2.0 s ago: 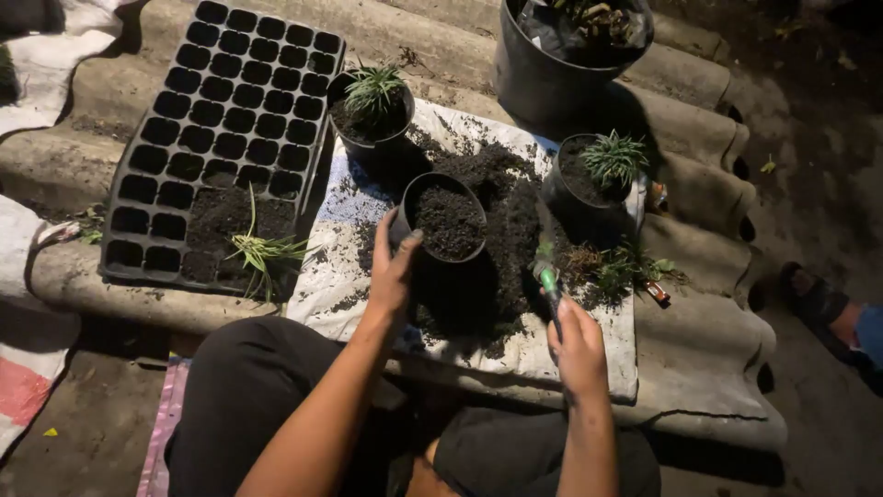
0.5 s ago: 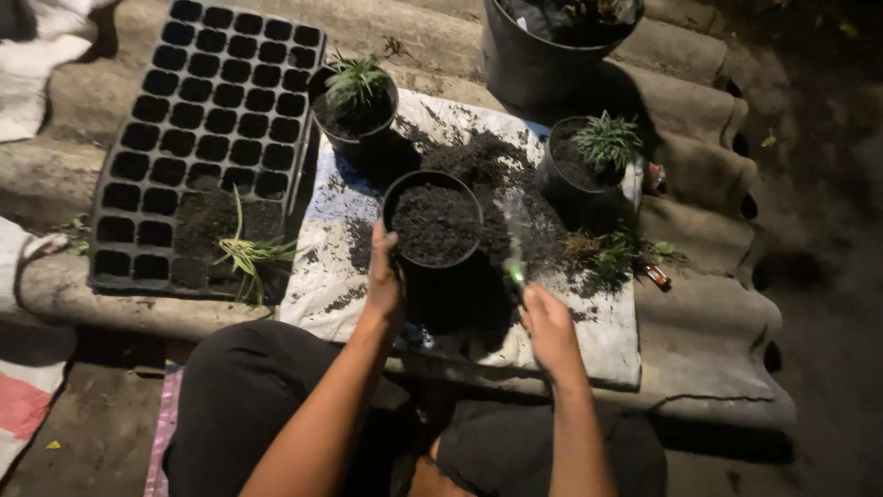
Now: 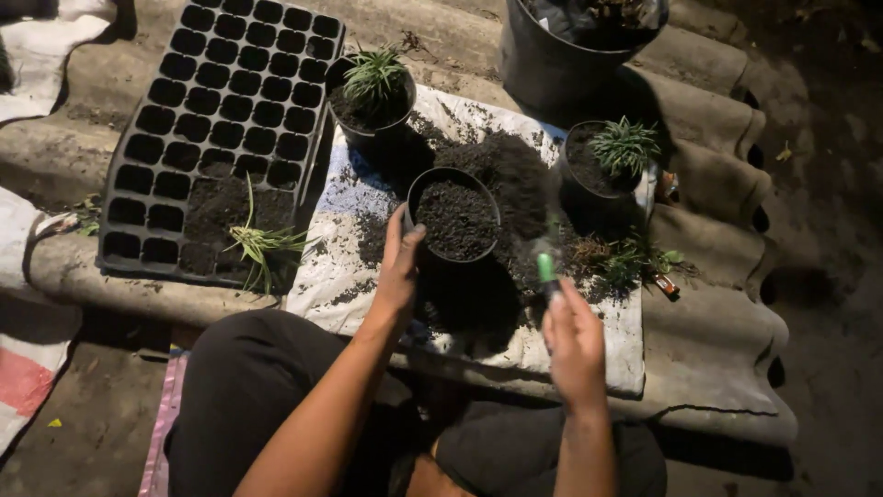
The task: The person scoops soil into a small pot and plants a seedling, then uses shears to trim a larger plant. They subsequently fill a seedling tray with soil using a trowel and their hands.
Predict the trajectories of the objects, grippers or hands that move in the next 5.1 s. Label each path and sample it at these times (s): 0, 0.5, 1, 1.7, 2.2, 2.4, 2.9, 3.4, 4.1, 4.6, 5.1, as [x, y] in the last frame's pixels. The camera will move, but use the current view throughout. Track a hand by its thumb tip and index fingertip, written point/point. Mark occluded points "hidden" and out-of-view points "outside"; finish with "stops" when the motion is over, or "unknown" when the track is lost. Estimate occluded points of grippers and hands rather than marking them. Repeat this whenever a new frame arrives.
small black plastic pot: [451, 217] [449, 222] [450, 222] [455, 224] [411, 209] [414, 214] [439, 217] [447, 223] [432, 217] stops
green-handled trowel: [542, 254] [547, 252] [528, 278] [561, 247] [528, 274] [509, 264] [522, 254] [539, 248] [567, 273] [520, 262] [514, 250]
left hand: [422, 225]/[409, 200] [415, 229]/[408, 202] [416, 234]/[410, 204] [434, 229]/[415, 196] [368, 227]/[394, 209] [367, 233]/[390, 213] [412, 236]/[396, 200] [424, 235]/[407, 196] [393, 236]/[389, 202] [404, 237]/[391, 207] [423, 238]/[400, 199]
right hand: [559, 296]/[543, 274] [547, 285]/[555, 265] [558, 305]/[535, 331] [563, 295]/[566, 276] [549, 315]/[545, 306] [525, 297]/[505, 303] [543, 300]/[522, 285] [544, 292]/[546, 272] [578, 314]/[583, 289] [549, 289]/[533, 317] [530, 309]/[528, 276]

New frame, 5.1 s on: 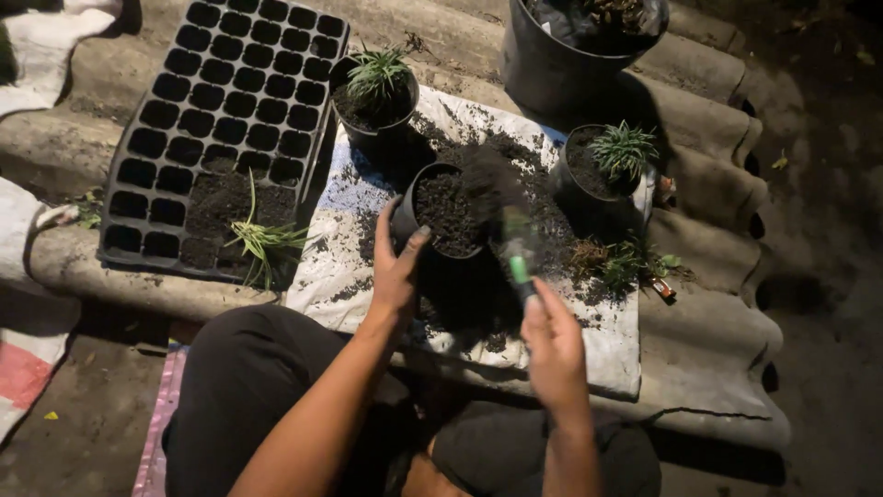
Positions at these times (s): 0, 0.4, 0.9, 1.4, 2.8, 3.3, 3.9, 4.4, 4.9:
small black plastic pot: [441, 213] [433, 214] [426, 217] [426, 226] [437, 230] [448, 232] [444, 229] [426, 230] [416, 225]
green-handled trowel: [516, 248] [553, 256] [536, 272] [517, 268] [524, 265] [515, 266] [528, 254] [528, 247] [524, 274]
left hand: [426, 236]/[403, 197] [406, 229]/[398, 202] [381, 231]/[397, 208] [377, 233]/[410, 216] [415, 233]/[395, 209] [450, 243]/[414, 202] [436, 224]/[406, 203] [370, 227]/[394, 206] [367, 218]/[397, 200]
right hand: [531, 307]/[530, 275] [549, 292]/[559, 275] [549, 326]/[554, 291] [546, 309]/[541, 298] [535, 307]/[539, 282] [545, 301]/[524, 297] [542, 299]/[539, 279] [524, 279]/[536, 255] [520, 322]/[533, 297]

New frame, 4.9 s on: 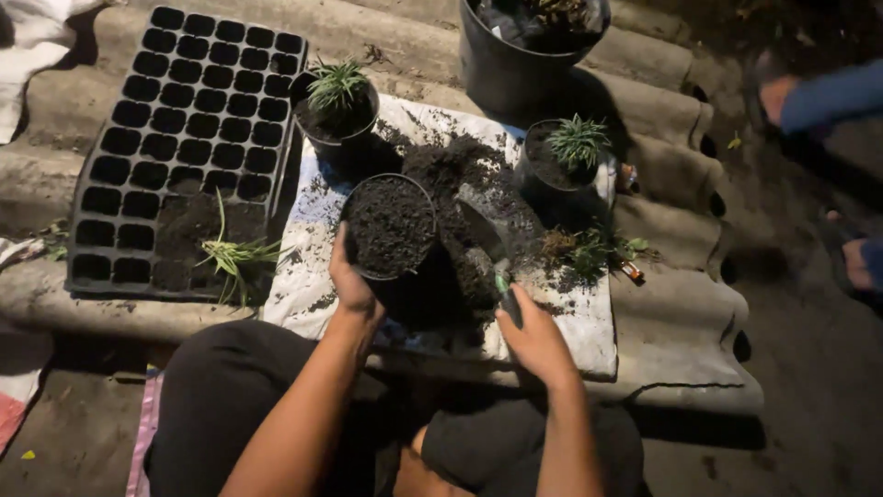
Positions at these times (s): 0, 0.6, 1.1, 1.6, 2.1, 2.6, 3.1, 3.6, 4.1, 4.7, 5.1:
small black plastic pot: [389, 228] [399, 232] [390, 224] [395, 231] [396, 231] [399, 230] [399, 231] [416, 226] [419, 237] [416, 235] [414, 233]
green-handled trowel: [499, 268] [569, 252] [524, 261] [544, 314] [563, 341] [500, 313] [516, 305] [509, 280] [486, 272] [514, 216] [501, 205]
left hand: [339, 224]/[368, 205] [349, 223]/[375, 212] [343, 225]/[376, 206] [351, 233]/[349, 228] [353, 236]/[353, 232] [367, 235]/[355, 226] [352, 228]/[374, 212] [387, 232]/[353, 215] [405, 237]/[379, 219] [395, 234]/[377, 228] [396, 229]/[374, 225]
right hand: [498, 315]/[510, 290] [556, 286]/[572, 274] [523, 294]/[530, 284] [561, 344]/[556, 362] [563, 378]/[576, 374] [500, 335]/[487, 348] [520, 328]/[503, 334] [516, 308]/[498, 308] [484, 305]/[501, 293] [509, 242]/[525, 233] [498, 221]/[507, 213]

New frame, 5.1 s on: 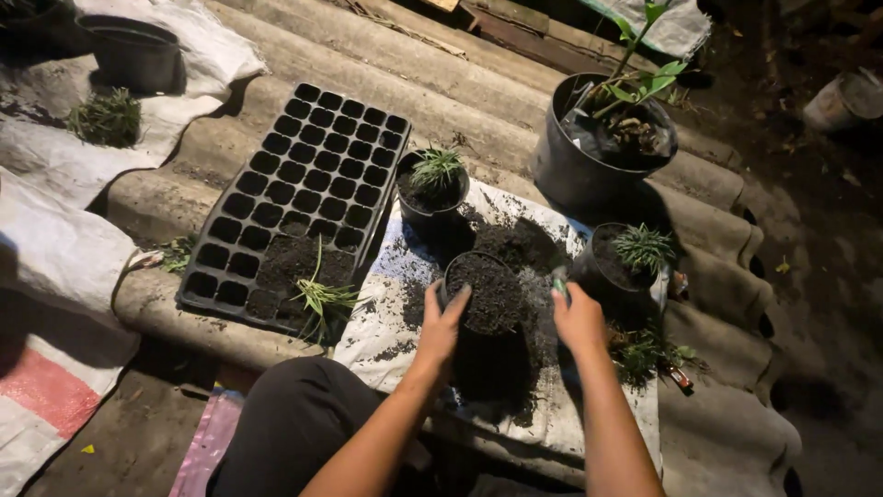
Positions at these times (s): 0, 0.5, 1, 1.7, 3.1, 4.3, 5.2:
green-handled trowel: [559, 280] [546, 324] [558, 347] [557, 347] [521, 345] [599, 373] [596, 370]
left hand: [468, 289]/[443, 280] [469, 289]/[446, 282] [467, 287]/[444, 274] [472, 294]/[454, 274] [498, 299]/[460, 257] [475, 294]/[457, 258] [521, 311]/[502, 254]
right hand: [555, 295]/[563, 289] [557, 348]/[550, 350] [568, 371]/[551, 372] [563, 378]/[547, 370] [510, 387]/[529, 366] [590, 409]/[592, 401] [583, 408]/[577, 399]

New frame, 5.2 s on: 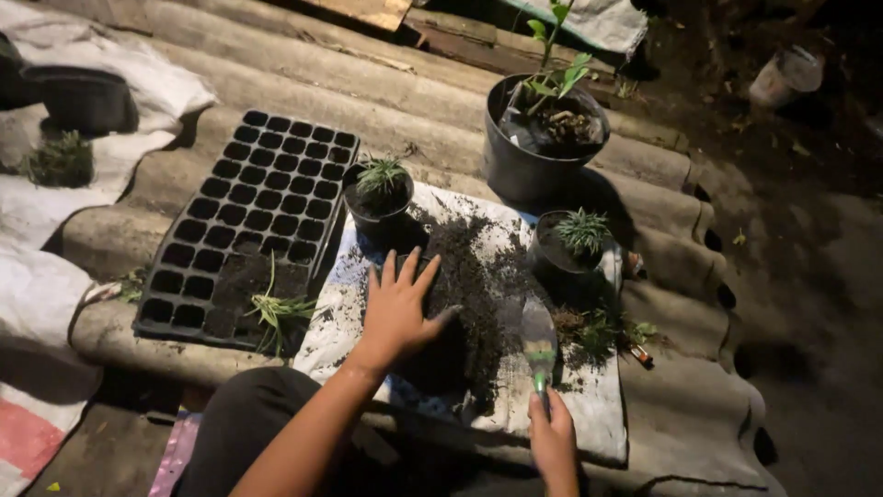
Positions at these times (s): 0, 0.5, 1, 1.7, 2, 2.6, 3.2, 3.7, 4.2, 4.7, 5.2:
small black plastic pot: [421, 311] [424, 285] [467, 309] [468, 308] [462, 310] [457, 312] [459, 306] [459, 312] [462, 311] stops
green-handled trowel: [539, 359] [543, 361] [527, 353] [523, 372] stops
green seedling with root ball: [586, 333] [586, 333] [586, 333] [586, 330] [582, 344] [572, 333] [574, 318] [537, 321] stops
left hand: [456, 309]/[435, 257] [421, 327]/[420, 245] [467, 353]/[480, 263] [468, 354]/[471, 277] [458, 366]/[460, 299] [445, 368]/[451, 309] [441, 363]/[452, 305] [446, 367]/[449, 311] [464, 367]/[458, 317] [486, 364]/[455, 311] [482, 367]/[459, 312]
right hand: [534, 398]/[531, 391] [540, 396]/[535, 397] [531, 398]/[539, 390] [564, 338]/[583, 322] [575, 355]/[574, 338] [554, 347]/[571, 355] [565, 335]/[574, 358] [508, 332]/[531, 318] [513, 331]/[528, 321] stops

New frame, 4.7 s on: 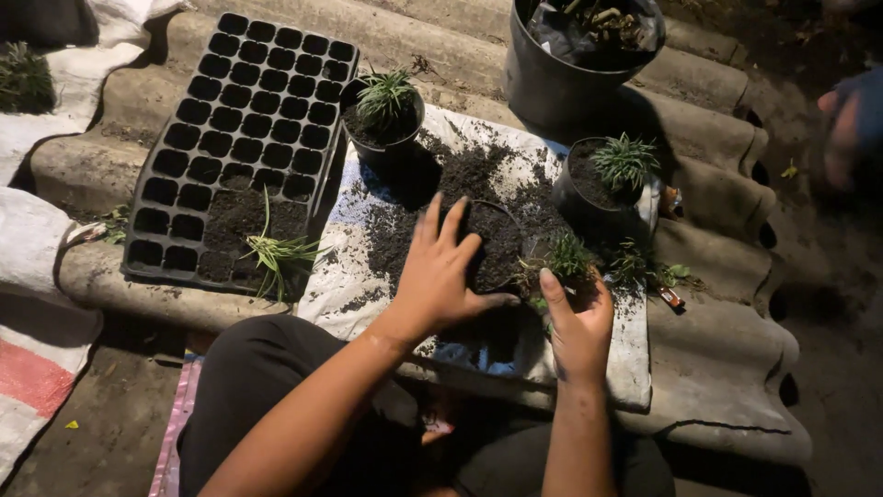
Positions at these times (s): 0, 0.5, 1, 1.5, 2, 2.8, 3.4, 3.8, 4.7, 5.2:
green seedling with root ball: [563, 264] [562, 263] [555, 261] [560, 262] [562, 259] [548, 248] [500, 237] [485, 238] [500, 233] [496, 230]
left hand: [507, 310]/[474, 252] [503, 313]/[478, 253] [493, 303]/[491, 261] [488, 306]/[471, 247] [470, 311]/[465, 250] [483, 311]/[477, 236] [469, 291]/[473, 208] [482, 294]/[480, 208] [483, 255]/[483, 223] [480, 251]/[480, 222]
right hand: [534, 276]/[549, 267] [534, 275]/[552, 263] [530, 269]/[547, 257] [534, 272]/[550, 262] [536, 273]/[552, 260] [522, 259]/[560, 241] [492, 254]/[513, 226] [480, 255]/[497, 233] [500, 278]/[531, 248] [513, 269]/[532, 240]

